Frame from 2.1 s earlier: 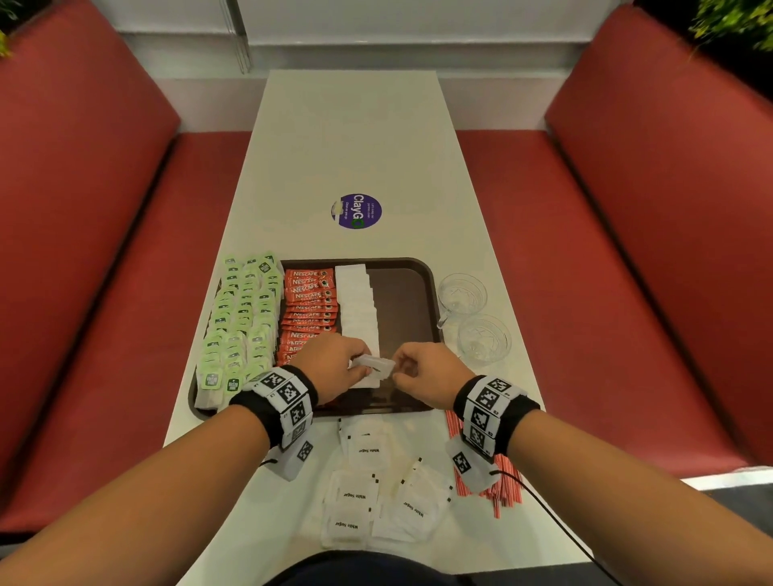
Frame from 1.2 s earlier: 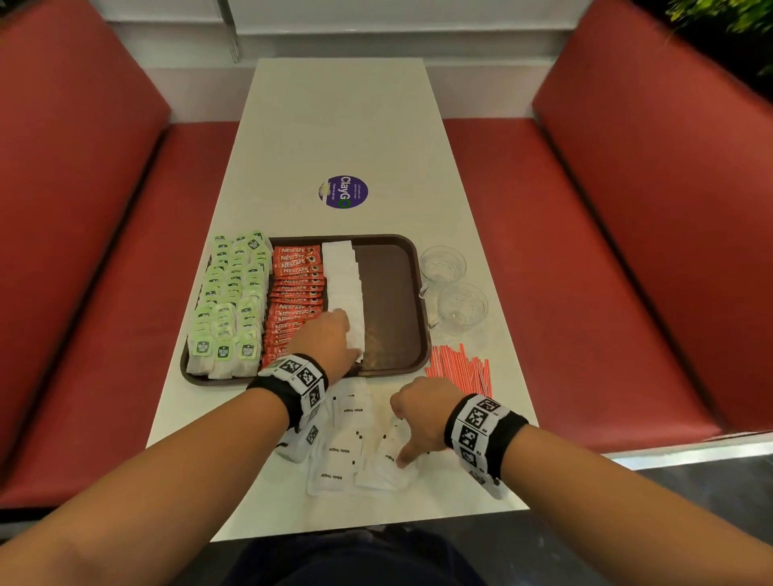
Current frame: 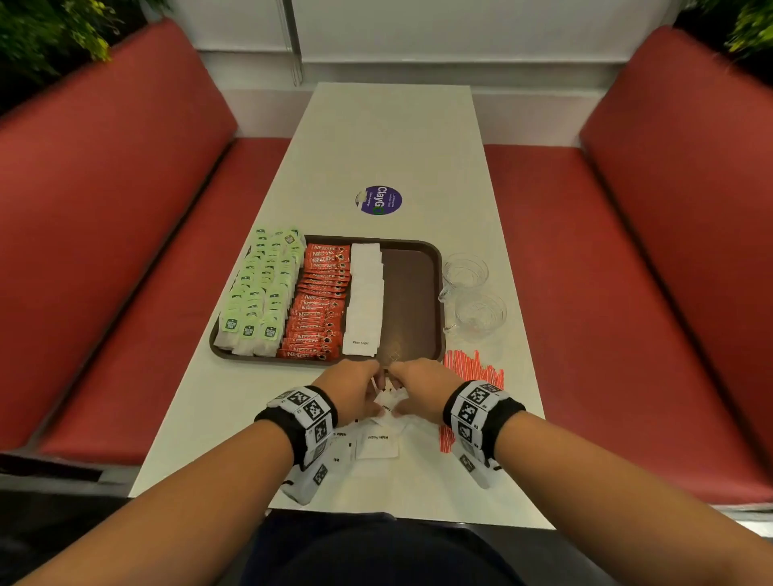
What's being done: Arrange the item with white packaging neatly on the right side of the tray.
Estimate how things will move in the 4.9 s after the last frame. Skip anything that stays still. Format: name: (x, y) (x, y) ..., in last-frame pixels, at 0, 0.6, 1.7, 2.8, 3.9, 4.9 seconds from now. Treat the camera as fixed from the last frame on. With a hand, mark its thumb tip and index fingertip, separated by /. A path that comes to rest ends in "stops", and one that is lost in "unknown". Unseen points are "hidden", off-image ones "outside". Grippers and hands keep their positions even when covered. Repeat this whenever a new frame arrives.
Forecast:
white sugar packet: (383, 398) (365, 355) (357, 348) stops
white sugar packet: (396, 396) (402, 367) (410, 339) (400, 323) (400, 256) hidden
left hand: (383, 411)/(380, 390) (362, 356)/(365, 352) (347, 337)/(347, 334) (392, 315)/(382, 328) (391, 246)/(388, 243) (416, 242)/(410, 254)
right hand: (392, 411)/(399, 389) (398, 379)/(396, 363) (406, 348)/(404, 337) (398, 329)/(395, 320) (405, 310)/(402, 311) (409, 297)/(407, 284)

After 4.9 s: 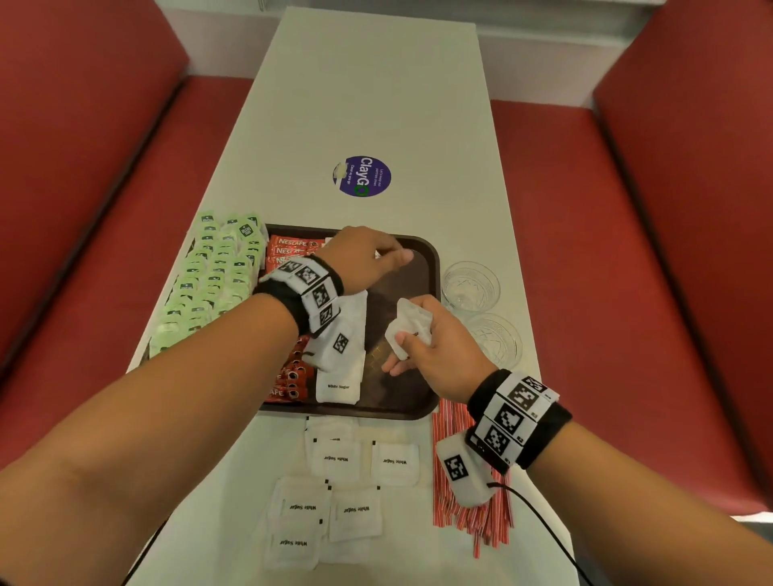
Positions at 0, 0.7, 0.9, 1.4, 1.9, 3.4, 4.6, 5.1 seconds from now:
white sugar packet: (402, 336) (385, 310) (388, 323) (380, 251) (380, 259) hidden hidden hidden
white sugar packet: (417, 318) (421, 323) (422, 320) (417, 328) (413, 341) (382, 258) (396, 269) (374, 270)
white sugar packet: (335, 459) (335, 459) (335, 459) (335, 459) (335, 459) (335, 459) (335, 459) (346, 449)
white sugar packet: (395, 463) (395, 463) (395, 463) (395, 463) (395, 463) (395, 463) (389, 457) (372, 452)
left hand: (410, 252)/(401, 264) (380, 290)/(386, 290) (391, 304)/(395, 299) (372, 242)/(371, 241) (376, 243)/(372, 245) (368, 247)/(370, 250) (400, 289)/(395, 283) (343, 468)/(361, 441)
right hand: (399, 331)/(397, 309) (405, 328)/(401, 326) (398, 316)/(399, 323) (410, 330)/(411, 324) (409, 343)/(406, 339) (395, 390)/(397, 355) (394, 460)/(402, 442) (391, 469)/(395, 468)

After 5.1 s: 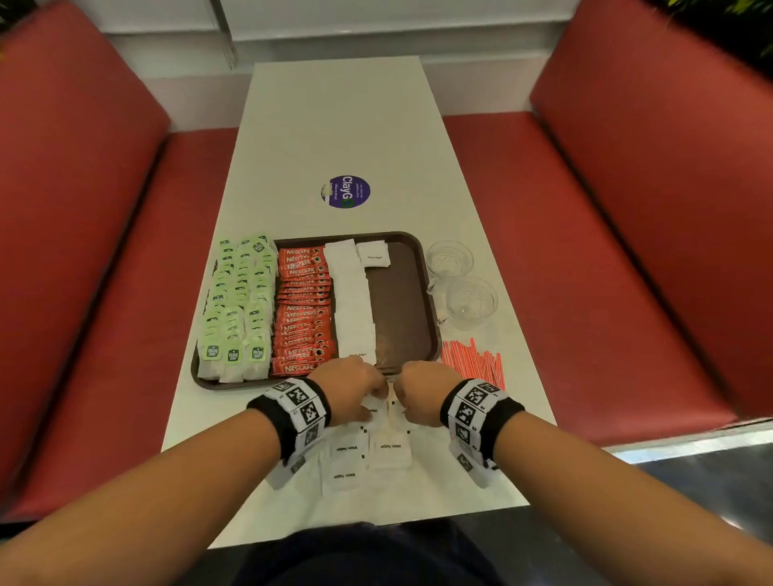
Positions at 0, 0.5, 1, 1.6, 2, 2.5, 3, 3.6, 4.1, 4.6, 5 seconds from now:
white sugar packet: (374, 397) (381, 387) (379, 332) (375, 255) (377, 263) (386, 262) hidden hidden hidden hidden hidden
white sugar packet: (395, 396) (405, 385) (408, 341) (422, 314) (418, 306) (409, 311) (411, 297) (383, 261) (380, 268) stops
left hand: (374, 412)/(384, 392) (377, 391)/(377, 387) (378, 333)/(375, 327) (370, 256)/(368, 251) (375, 254)/(367, 255) (384, 274)/(381, 263) (418, 246)/(406, 265) (380, 255)/(374, 255) (378, 258)/(363, 249) (365, 387)/(367, 376) (357, 407)/(368, 379)
right hand: (412, 408)/(415, 408) (427, 390)/(412, 395) (378, 344)/(385, 341) (413, 317)/(407, 312) (421, 306)/(411, 303) (411, 303)/(403, 298) (418, 288)/(415, 286) (408, 310)/(409, 304) (396, 397)/(396, 382) (384, 455)/(389, 415) (387, 460)/(386, 428)

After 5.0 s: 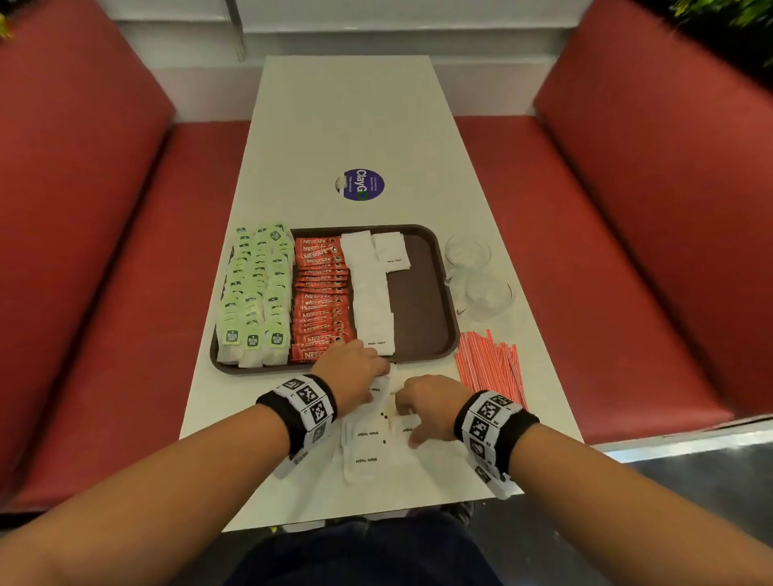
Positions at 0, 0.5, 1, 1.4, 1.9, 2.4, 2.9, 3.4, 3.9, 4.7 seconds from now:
white sugar packet: hidden (376, 378) (376, 335) (388, 306) (397, 262) (400, 265) (402, 268) hidden hidden hidden
white sugar packet: hidden (403, 396) (405, 339) (412, 317) (426, 293) (427, 301) (425, 288) (411, 262) (400, 270) (398, 267)
left hand: (377, 393)/(388, 367) (370, 377)/(364, 375) (380, 340)/(370, 341) (384, 301)/(382, 303) (393, 255)/(388, 256) (403, 260)/(401, 247) (414, 258)/(411, 255) (408, 254)/(403, 253) (395, 265)/(386, 262) (373, 373)/(377, 370)
right hand: (408, 446)/(406, 415) (418, 406)/(418, 406) (387, 340)/(393, 339) (403, 317)/(406, 314) (425, 289)/(423, 290) (426, 287)/(426, 290) (438, 277)/(437, 278) (432, 284)/(434, 276) (417, 356)/(416, 357) (392, 401)/(376, 375)

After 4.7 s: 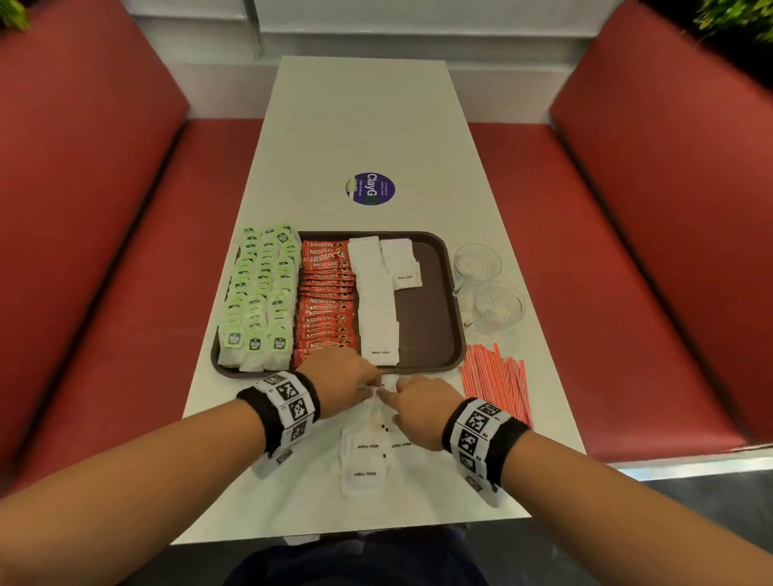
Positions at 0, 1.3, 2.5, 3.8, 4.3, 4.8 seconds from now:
white sugar packet: (384, 384) (372, 380) (419, 308) (413, 285) hidden hidden
white sugar packet: hidden hidden (435, 332) (446, 340) (436, 317) (410, 288)
left hand: (376, 385)/(380, 380) (372, 396)/(373, 373) (409, 296)/(405, 299) (407, 289)/(418, 272) (448, 311)/(435, 308) (411, 279)/(403, 277)
right hand: (393, 414)/(378, 386) (382, 381)/(381, 382) (432, 325)/(457, 330) (447, 330)/(470, 336) (449, 311)/(453, 326) (428, 375)/(430, 370)

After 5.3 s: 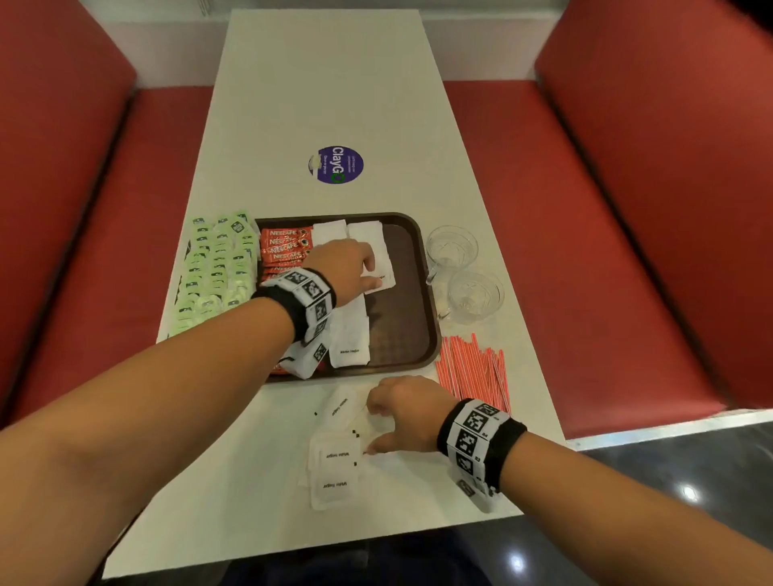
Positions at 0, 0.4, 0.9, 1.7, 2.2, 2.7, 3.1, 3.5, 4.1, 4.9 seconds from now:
white sugar packet: (339, 407) (343, 406) (342, 409) (378, 337) (379, 285) (381, 284) (382, 291) hidden hidden hidden
white sugar packet: (376, 448) (373, 442) (378, 420) (401, 349) (410, 349) (414, 347) (398, 345) (403, 320) (382, 293) (373, 299)
left hand: (381, 280)/(369, 269) (340, 405)/(357, 396) (323, 423)/(356, 392) (384, 336)/(380, 334) (376, 274)/(367, 277) (389, 276)/(392, 260) (383, 291)/(394, 282) (425, 294)/(394, 307) (379, 286)/(365, 280) (334, 417)/(324, 411)
right hand: (366, 449)/(375, 412) (370, 454)/(370, 420) (385, 423)/(381, 415) (388, 347)/(389, 350) (414, 347)/(423, 353) (413, 342)/(415, 344) (403, 335)/(403, 338) (410, 317)/(408, 314) (399, 368)/(401, 367) (336, 468)/(349, 425)

